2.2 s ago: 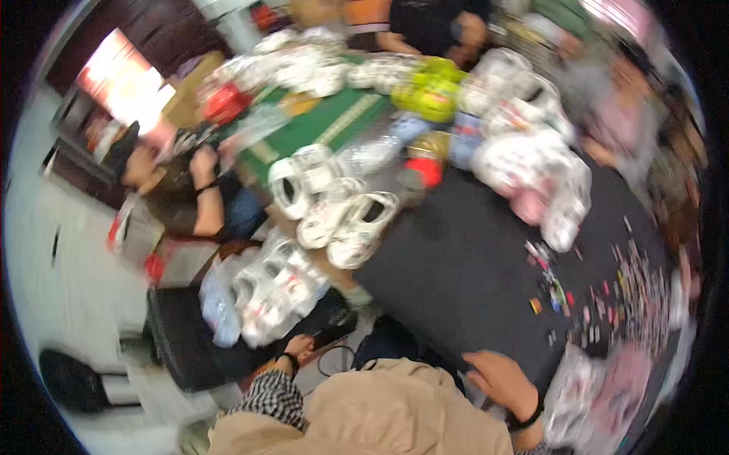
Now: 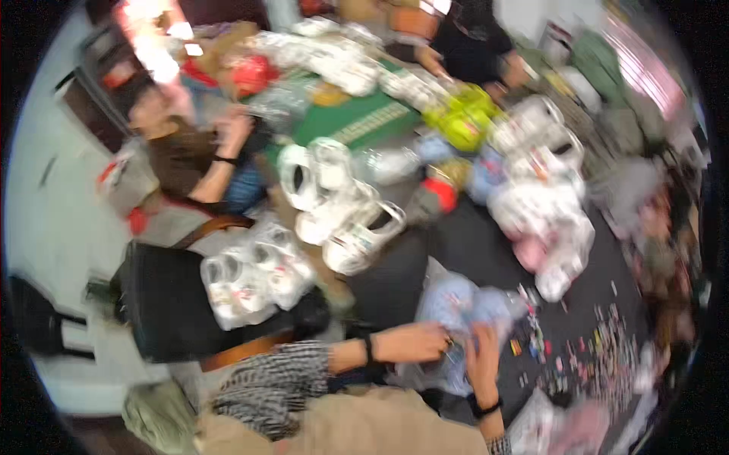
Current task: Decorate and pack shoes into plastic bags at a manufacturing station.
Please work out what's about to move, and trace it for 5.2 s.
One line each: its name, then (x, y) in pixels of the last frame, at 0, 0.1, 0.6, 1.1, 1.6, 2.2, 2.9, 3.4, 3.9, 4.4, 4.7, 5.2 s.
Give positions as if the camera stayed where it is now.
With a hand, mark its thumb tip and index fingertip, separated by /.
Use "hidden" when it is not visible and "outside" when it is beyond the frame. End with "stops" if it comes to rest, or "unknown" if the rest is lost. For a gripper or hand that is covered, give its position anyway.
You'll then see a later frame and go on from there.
light blue clog (left shoe): (442, 309) (446, 314) (445, 326) (452, 305) (465, 294) (473, 286) (453, 309) (451, 309) (453, 307) (455, 311) (460, 316) (463, 315)
light blue clog (right shoe): (487, 321) (487, 327) (486, 342) (476, 341) (475, 322) (497, 302) (480, 340) (478, 343) (482, 340) (491, 330) (494, 336) (496, 340)
clear plastic bag with barcode label: (461, 324) (479, 318) (475, 333) (491, 324) (469, 280) (193, 173) (460, 326) (469, 330) (465, 323) (477, 319) (483, 327) (478, 330)
left hand: (427, 354)/(432, 351) (413, 351)/(419, 345) (426, 348)/(414, 310) (418, 305)/(428, 282) (426, 312)/(431, 296) (455, 303)/(464, 283) (426, 325)/(431, 303) (405, 340)/(411, 319) (387, 340)/(400, 320) (387, 349)/(394, 343) (378, 350)/(382, 342) (371, 352)/(365, 357)
right hand: (471, 343)/(475, 328) (482, 337)/(484, 322) (492, 364)/(508, 348) (461, 367)/(488, 351) (460, 355)/(523, 319) (460, 338)/(539, 295) (465, 389)/(478, 373) (455, 395)/(468, 379) (462, 397)/(465, 394) (488, 400)/(492, 394) (474, 409)/(478, 404) (429, 389)/(436, 381)

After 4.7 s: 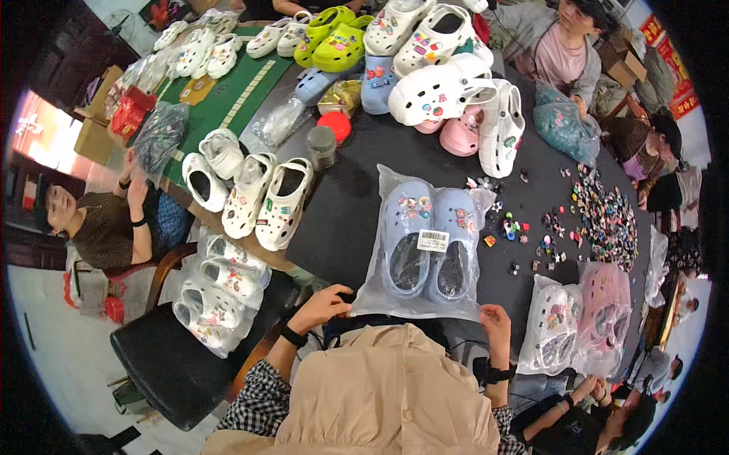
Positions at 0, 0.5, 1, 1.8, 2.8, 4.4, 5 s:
light blue clog (left shoe): (408, 237) (406, 238) (406, 238) (406, 238) (414, 251) (497, 274) (356, 231)
light blue clog (right shoe): (454, 242) (455, 250) (455, 250) (455, 250) (476, 242) (552, 275) (444, 254)
clear plastic bag with barcode label: (428, 246) (425, 248) (428, 246) (410, 250) (443, 250) (383, 235) (365, 223)
left hand: (350, 307)/(352, 296) (345, 312)/(345, 320) (341, 310)/(343, 317) (334, 285)/(329, 277) (470, 343)/(480, 334) (354, 175)/(354, 149) (390, 279)/(393, 262)
right hand: (481, 316)/(482, 309) (417, 325)/(419, 314) (347, 315)/(347, 309) (449, 340)/(456, 338) (433, 283)/(458, 265) (515, 320)/(528, 313) (462, 269)/(459, 259)

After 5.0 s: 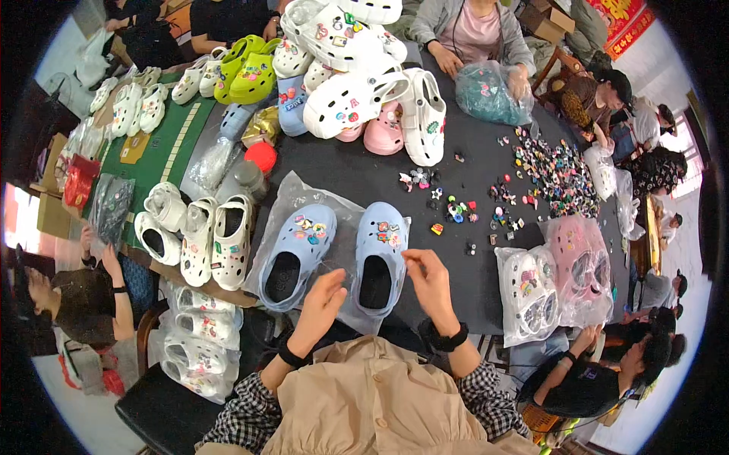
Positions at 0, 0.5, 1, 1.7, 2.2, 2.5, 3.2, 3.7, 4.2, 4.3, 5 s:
light blue clog (right shoe): (379, 256) (378, 240) (384, 253) (376, 246) (389, 249) (389, 245) (390, 248) (387, 246) (391, 248) (390, 248) (385, 249)
left hand: (343, 290)/(342, 273) (377, 237)/(387, 237) (386, 237)/(393, 237) (380, 234)/(392, 237) (403, 222)/(409, 229) (405, 226)/(412, 233) (402, 228)/(409, 230) (399, 229)/(408, 230) (408, 227)/(413, 233) (413, 231)/(416, 232) (254, 259)/(259, 254)
right hand: (412, 263)/(407, 255) (395, 240)/(388, 229) (403, 254)/(407, 248) (406, 258)/(400, 250) (460, 232)/(462, 222) (419, 237)/(418, 218) (420, 227)/(423, 211) (410, 228)/(412, 224) (465, 233)/(465, 225) (463, 238)/(464, 226) (434, 250)/(437, 238)

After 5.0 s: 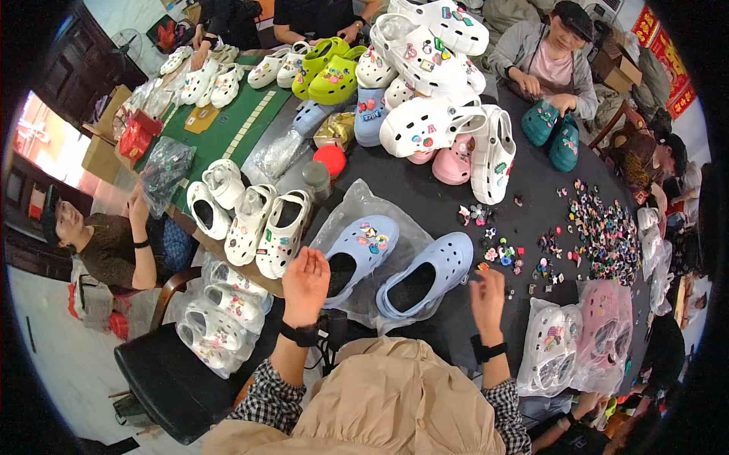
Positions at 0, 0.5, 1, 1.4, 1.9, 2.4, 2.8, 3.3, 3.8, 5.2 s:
light blue clog (left shoe): (355, 255) (355, 255) (364, 236) (412, 238) (414, 233) (431, 240) (422, 243) (419, 241) (425, 237) (425, 233)
light blue clog (right shoe): (428, 274) (424, 278) (408, 282) (400, 295) stops
left hand: (302, 254)/(307, 251) (309, 257)/(326, 254) (376, 246)/(380, 236) (428, 271)/(429, 265) (423, 248)/(433, 242) (458, 265)/(467, 261) (454, 264)/(459, 262) (451, 262)/(455, 260) (442, 268)/(439, 246) (419, 231)/(432, 237)
right hand: (474, 285)/(480, 274) (440, 281)/(444, 249) (419, 277)/(427, 259) (455, 233)/(441, 243) (460, 244)/(449, 251) (479, 250)/(467, 257) (480, 249)/(464, 248) (473, 252)/(462, 255) (446, 246)/(454, 248) (452, 249)/(448, 249)

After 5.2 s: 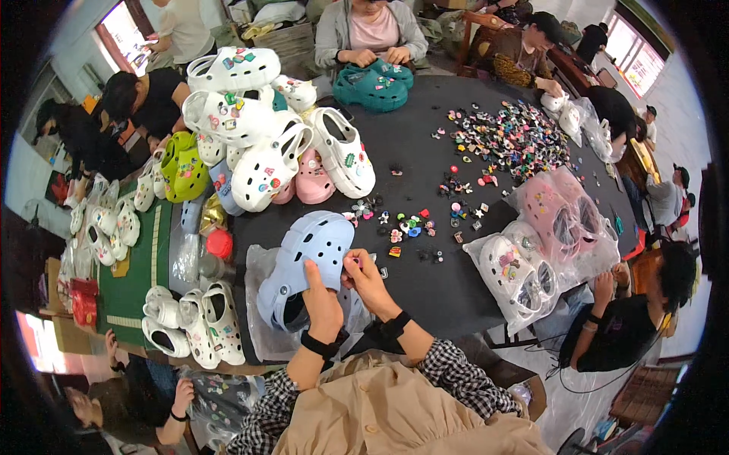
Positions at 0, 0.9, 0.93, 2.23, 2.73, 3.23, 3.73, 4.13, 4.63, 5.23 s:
light blue clog (left shoe): (305, 264) (300, 264) (298, 264) (284, 294) (306, 300) (319, 283) stops
light blue clog (right shoe): (351, 309) (351, 309) (351, 309) (352, 296) (355, 309) (378, 299) (378, 299) (378, 299) (378, 299) (374, 292)
yellow and red shoe charm: (395, 251) (395, 251) (395, 251) (395, 251) (395, 251) (393, 248) (375, 255) (382, 257) (392, 260) (404, 264)
magenta shoe charm: hidden (353, 262) (352, 262) (430, 230) (430, 230) (430, 230) (430, 230) hidden hidden hidden
left hand: (304, 264)/(323, 259) (290, 267)/(301, 258) (290, 267)/(300, 258) (291, 308)/(285, 302) (321, 319)/(316, 314) (335, 305)/(308, 292) (323, 301)/(305, 280) (327, 308)/(314, 294) (340, 311)/(333, 309) (371, 299)/(379, 304)
right hand: (346, 258)/(345, 261) (332, 267)/(340, 262) (331, 268)/(339, 263) (362, 309)/(353, 275) (371, 323)/(357, 296) (394, 267)/(392, 250) (377, 265)/(377, 253) (409, 248)/(409, 237) (440, 245)/(438, 247) (410, 262)/(402, 259)

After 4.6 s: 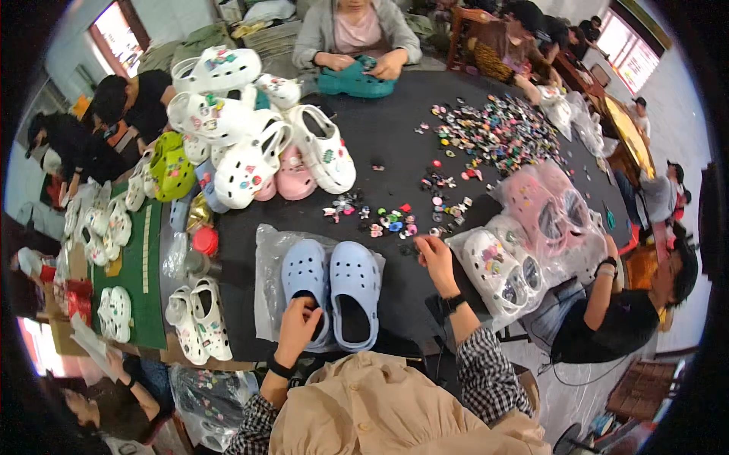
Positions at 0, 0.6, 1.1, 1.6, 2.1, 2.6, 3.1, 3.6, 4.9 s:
light blue clog (left shoe): (305, 284) (305, 284) (305, 284) (305, 284) (305, 284) (305, 284) (305, 284) (305, 284) (285, 287)
light blue clog (right shoe): (355, 291) (352, 289) (341, 274) (345, 279) (344, 286) (344, 292) (346, 284) stops
yellow and red shoe charm: (370, 257) (382, 260) (353, 259) (342, 266) (335, 272) (339, 278) (343, 269) (351, 271) hidden
pale pink shoe charm: (376, 230) (376, 230) (376, 230) (376, 230) (376, 230) (376, 230) (376, 231) (376, 232) (290, 273)
left hand: (319, 308)/(312, 306) (349, 295)/(358, 300) (330, 267)/(339, 263) (338, 276)/(341, 275) (334, 281)/(336, 279) (335, 289)/(336, 287) (337, 294)/(342, 286) (279, 300)/(289, 291) (294, 289)/(296, 293)
right hand: (418, 240)/(416, 243) (386, 258)/(378, 255) (355, 260)/(352, 254) (342, 262)/(340, 258) (341, 270)/(339, 261) (339, 272)/(331, 255) (341, 258)/(339, 228) (378, 229)/(374, 224) (294, 271)/(299, 265)

